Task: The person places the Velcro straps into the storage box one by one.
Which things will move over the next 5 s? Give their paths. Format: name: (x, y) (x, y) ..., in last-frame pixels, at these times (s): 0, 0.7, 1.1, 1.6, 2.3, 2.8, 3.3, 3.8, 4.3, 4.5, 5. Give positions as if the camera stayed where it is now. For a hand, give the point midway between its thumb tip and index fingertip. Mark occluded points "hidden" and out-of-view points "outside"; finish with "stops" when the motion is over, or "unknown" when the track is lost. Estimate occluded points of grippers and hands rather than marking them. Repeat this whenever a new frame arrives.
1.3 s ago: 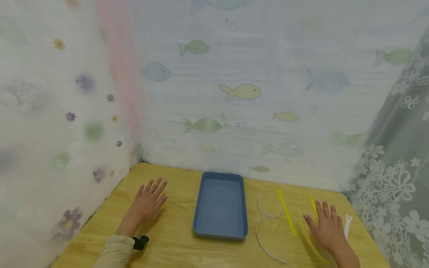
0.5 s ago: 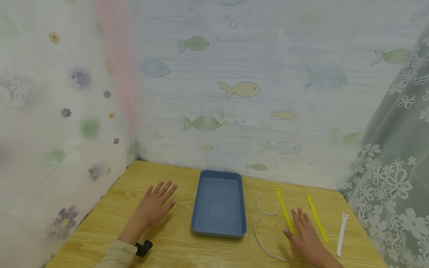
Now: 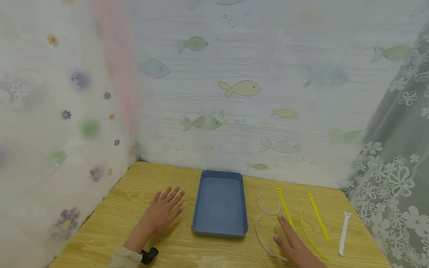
left hand: (182, 199) (196, 201) (200, 202) unknown
right hand: (274, 225) (263, 235) (258, 238) (255, 238) (256, 237) (257, 234) (259, 232) (260, 229) (260, 226) stops

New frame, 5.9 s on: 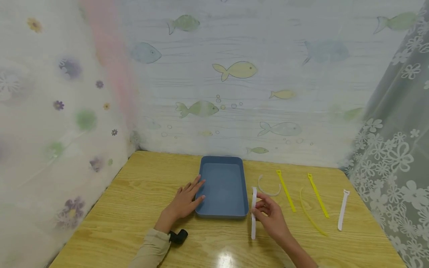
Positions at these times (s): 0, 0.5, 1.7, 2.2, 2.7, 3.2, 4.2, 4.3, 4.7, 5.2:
white Velcro strap: (253, 211) (251, 210) (242, 207) (236, 204) (230, 200) (226, 196) (222, 189) (222, 188) (221, 184) (219, 178)
right hand: (250, 202) (247, 203) (239, 200) (233, 197) (227, 193) (223, 190) (219, 182) (219, 181) (219, 177) (216, 170)

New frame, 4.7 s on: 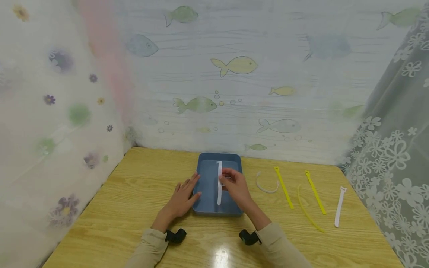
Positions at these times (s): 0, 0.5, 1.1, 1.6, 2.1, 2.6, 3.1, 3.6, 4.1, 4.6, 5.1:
white Velcro strap: (219, 182) (217, 176) (215, 170) (213, 169) (213, 171) (210, 174) stops
right hand: (217, 174) (214, 168) (213, 162) (210, 162) (210, 165) (208, 171) (207, 172) (208, 172) (209, 170) stops

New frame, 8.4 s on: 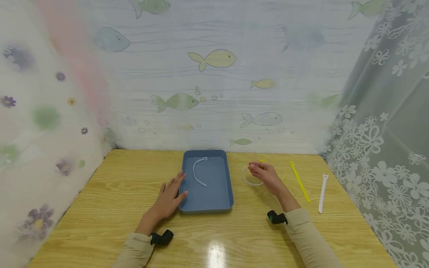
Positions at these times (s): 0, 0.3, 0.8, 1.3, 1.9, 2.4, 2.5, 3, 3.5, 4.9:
right hand: (248, 164) (247, 167) (246, 173) (246, 182) (245, 180) (246, 179) (246, 179) (247, 180) (248, 181) (244, 180)

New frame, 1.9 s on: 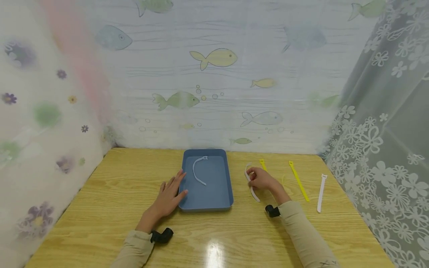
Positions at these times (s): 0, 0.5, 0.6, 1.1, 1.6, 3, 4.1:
white Velcro strap: (249, 183) (251, 181) (251, 181) (251, 182) (252, 184) (247, 185) (233, 190)
right hand: (245, 180) (246, 178) (246, 178) (247, 179) (248, 180) (244, 179) (230, 185)

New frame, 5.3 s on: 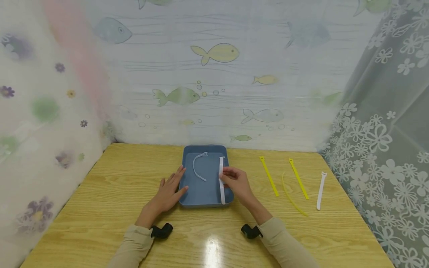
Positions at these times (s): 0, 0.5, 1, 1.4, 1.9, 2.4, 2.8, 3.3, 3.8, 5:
white Velcro strap: (221, 179) (218, 171) (215, 165) (214, 167) (214, 165) (214, 169) (212, 170) stops
right hand: (218, 173) (215, 164) (214, 157) (212, 160) (213, 157) (212, 163) (210, 167) stops

